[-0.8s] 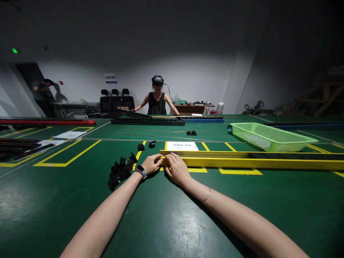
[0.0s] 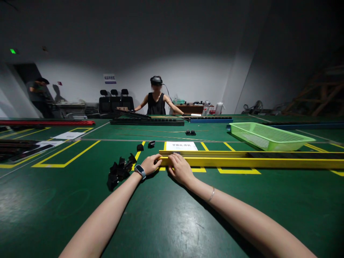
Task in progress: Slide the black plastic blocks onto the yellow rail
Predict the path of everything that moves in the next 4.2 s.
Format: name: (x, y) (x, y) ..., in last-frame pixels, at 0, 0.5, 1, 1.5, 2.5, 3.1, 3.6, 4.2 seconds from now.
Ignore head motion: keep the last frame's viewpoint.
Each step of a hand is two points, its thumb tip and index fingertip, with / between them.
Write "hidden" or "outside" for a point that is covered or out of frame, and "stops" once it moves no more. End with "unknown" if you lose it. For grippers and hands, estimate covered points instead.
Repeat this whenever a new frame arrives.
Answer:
black plastic block: hidden hidden hidden hidden (195, 153) (201, 154) (205, 154) (211, 154)

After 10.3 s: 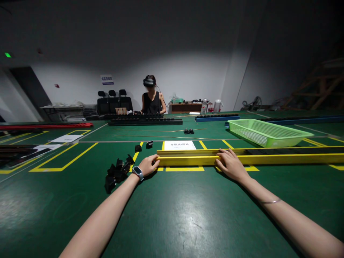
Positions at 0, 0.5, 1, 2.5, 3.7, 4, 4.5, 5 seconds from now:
right hand: (218, 161)/(216, 157) (220, 157)/(218, 156) (220, 157)/(219, 157) (226, 154)/(226, 156) (235, 153)/(236, 154) (232, 159)/(235, 158) (232, 161)/(234, 160) (229, 161)/(231, 161)

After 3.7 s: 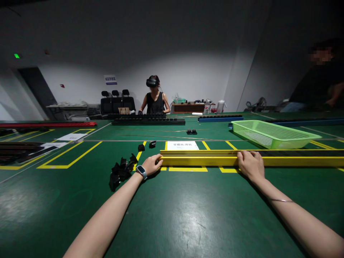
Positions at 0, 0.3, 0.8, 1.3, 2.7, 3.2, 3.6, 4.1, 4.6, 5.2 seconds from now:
long yellow rail: (253, 158) (253, 159) (251, 158) (252, 159) (250, 160) (250, 159) (248, 159) (247, 159) (247, 160) (242, 159)
left hand: (163, 161)/(164, 159) (163, 161)/(164, 159) (163, 160)/(164, 158) (163, 159)/(163, 158) (163, 160)/(158, 163) (163, 160)/(158, 163) (163, 160)/(158, 164) (160, 156)/(158, 161) (154, 150)/(155, 158) (150, 149)/(153, 155)
right hand: (239, 154)/(240, 156) (236, 160)/(239, 159) (236, 162)/(238, 161) (233, 162)/(235, 162) (234, 163)/(234, 160) (239, 159)/(238, 163) (245, 157)/(244, 161) (246, 158)/(244, 159) (179, 162)/(178, 160) (169, 161)/(173, 161)

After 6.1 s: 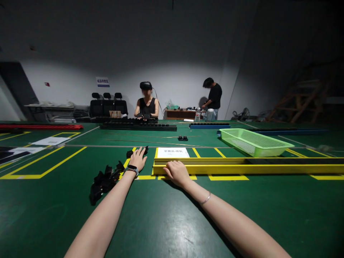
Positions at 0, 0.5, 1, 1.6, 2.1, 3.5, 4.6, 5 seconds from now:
black plastic block: (146, 150) (147, 152) (148, 154) (147, 151) (148, 151) (149, 155) (149, 157) (143, 150)
left hand: (146, 157)/(145, 149) (149, 158)/(148, 151) (151, 158)/(151, 154) (150, 158)/(149, 155) (150, 158)/(149, 152) (150, 157)/(152, 152) (153, 162)/(150, 153) (149, 152)/(143, 145)

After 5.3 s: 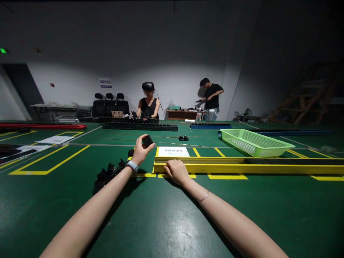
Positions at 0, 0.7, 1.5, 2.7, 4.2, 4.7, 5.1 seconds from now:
black plastic block: (147, 142) (149, 161) stops
left hand: (152, 145)/(147, 136) (154, 164)/(151, 157) stops

